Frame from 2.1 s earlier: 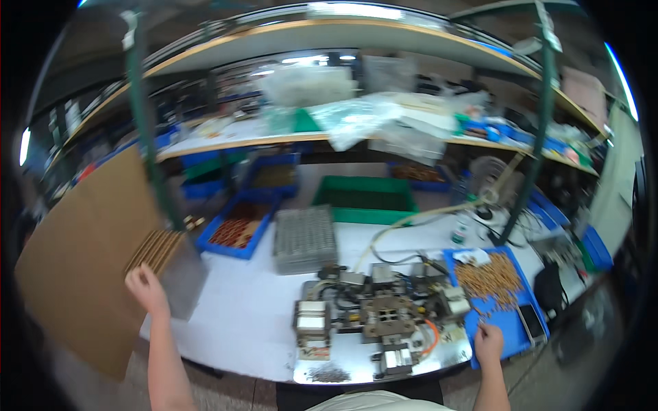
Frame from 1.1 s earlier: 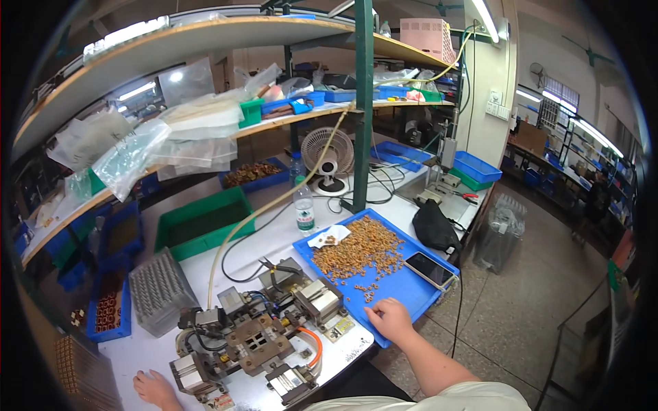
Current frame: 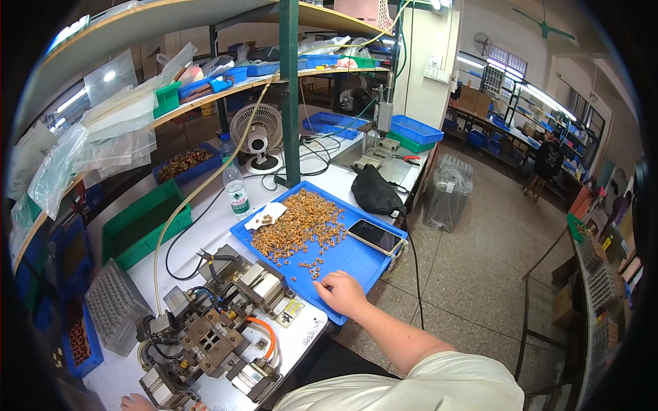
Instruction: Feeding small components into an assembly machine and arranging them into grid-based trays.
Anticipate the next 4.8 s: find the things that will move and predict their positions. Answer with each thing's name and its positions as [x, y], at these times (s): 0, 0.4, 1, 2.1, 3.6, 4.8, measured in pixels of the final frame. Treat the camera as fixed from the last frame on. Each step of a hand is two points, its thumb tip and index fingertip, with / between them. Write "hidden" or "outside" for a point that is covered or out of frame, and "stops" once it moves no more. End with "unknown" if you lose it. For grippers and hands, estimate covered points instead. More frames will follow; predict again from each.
right hand: [317, 284]/[326, 291] [319, 283]/[327, 291] [321, 283]/[330, 290] [334, 268]/[344, 276] [191, 263]/[189, 258] [360, 258]/[369, 267]

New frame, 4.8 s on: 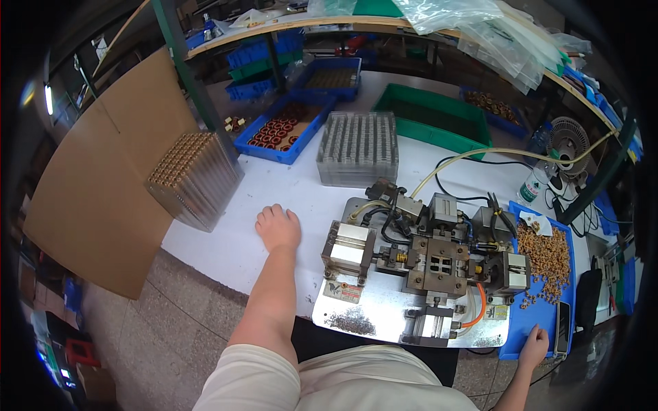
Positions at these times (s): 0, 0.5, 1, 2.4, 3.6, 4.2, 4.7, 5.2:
silver pen: hidden hidden hidden hidden hidden hidden [426, 33] [439, 51]
clear plastic zip bag: [444, 13] [444, 13] [444, 13] [444, 13] [444, 13] [444, 13] outside outside
left hand: [286, 213]/[279, 212] [286, 215]/[283, 217] [286, 216]/[285, 225] [286, 219]/[286, 226] [288, 219]/[288, 226] stops
right hand: [538, 326]/[532, 340] [536, 328]/[530, 342] [536, 327]/[530, 342] [533, 323]/[527, 337] [565, 75]/[565, 53] unknown

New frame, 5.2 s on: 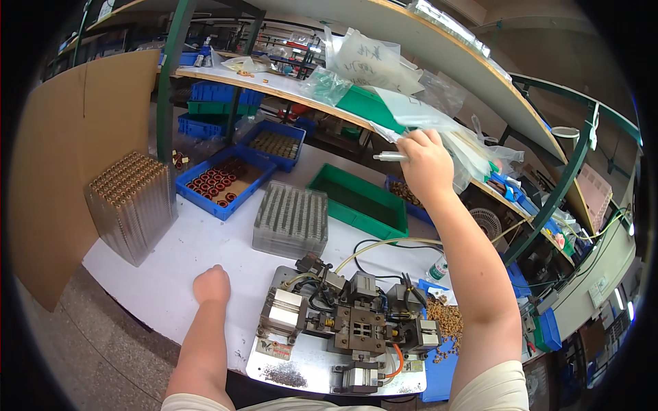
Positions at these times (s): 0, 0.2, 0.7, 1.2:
silver pen: [393, 157] [395, 171] [386, 148] [385, 246]
white paper slip: [387, 133] [384, 134] [389, 133] [390, 202]
clear plastic zip bag: [414, 111] [413, 119] [412, 108] [433, 129]
right hand: [401, 153]/[402, 144] [399, 166]/[403, 153] [399, 149]/[402, 142] [404, 230]/[408, 228]

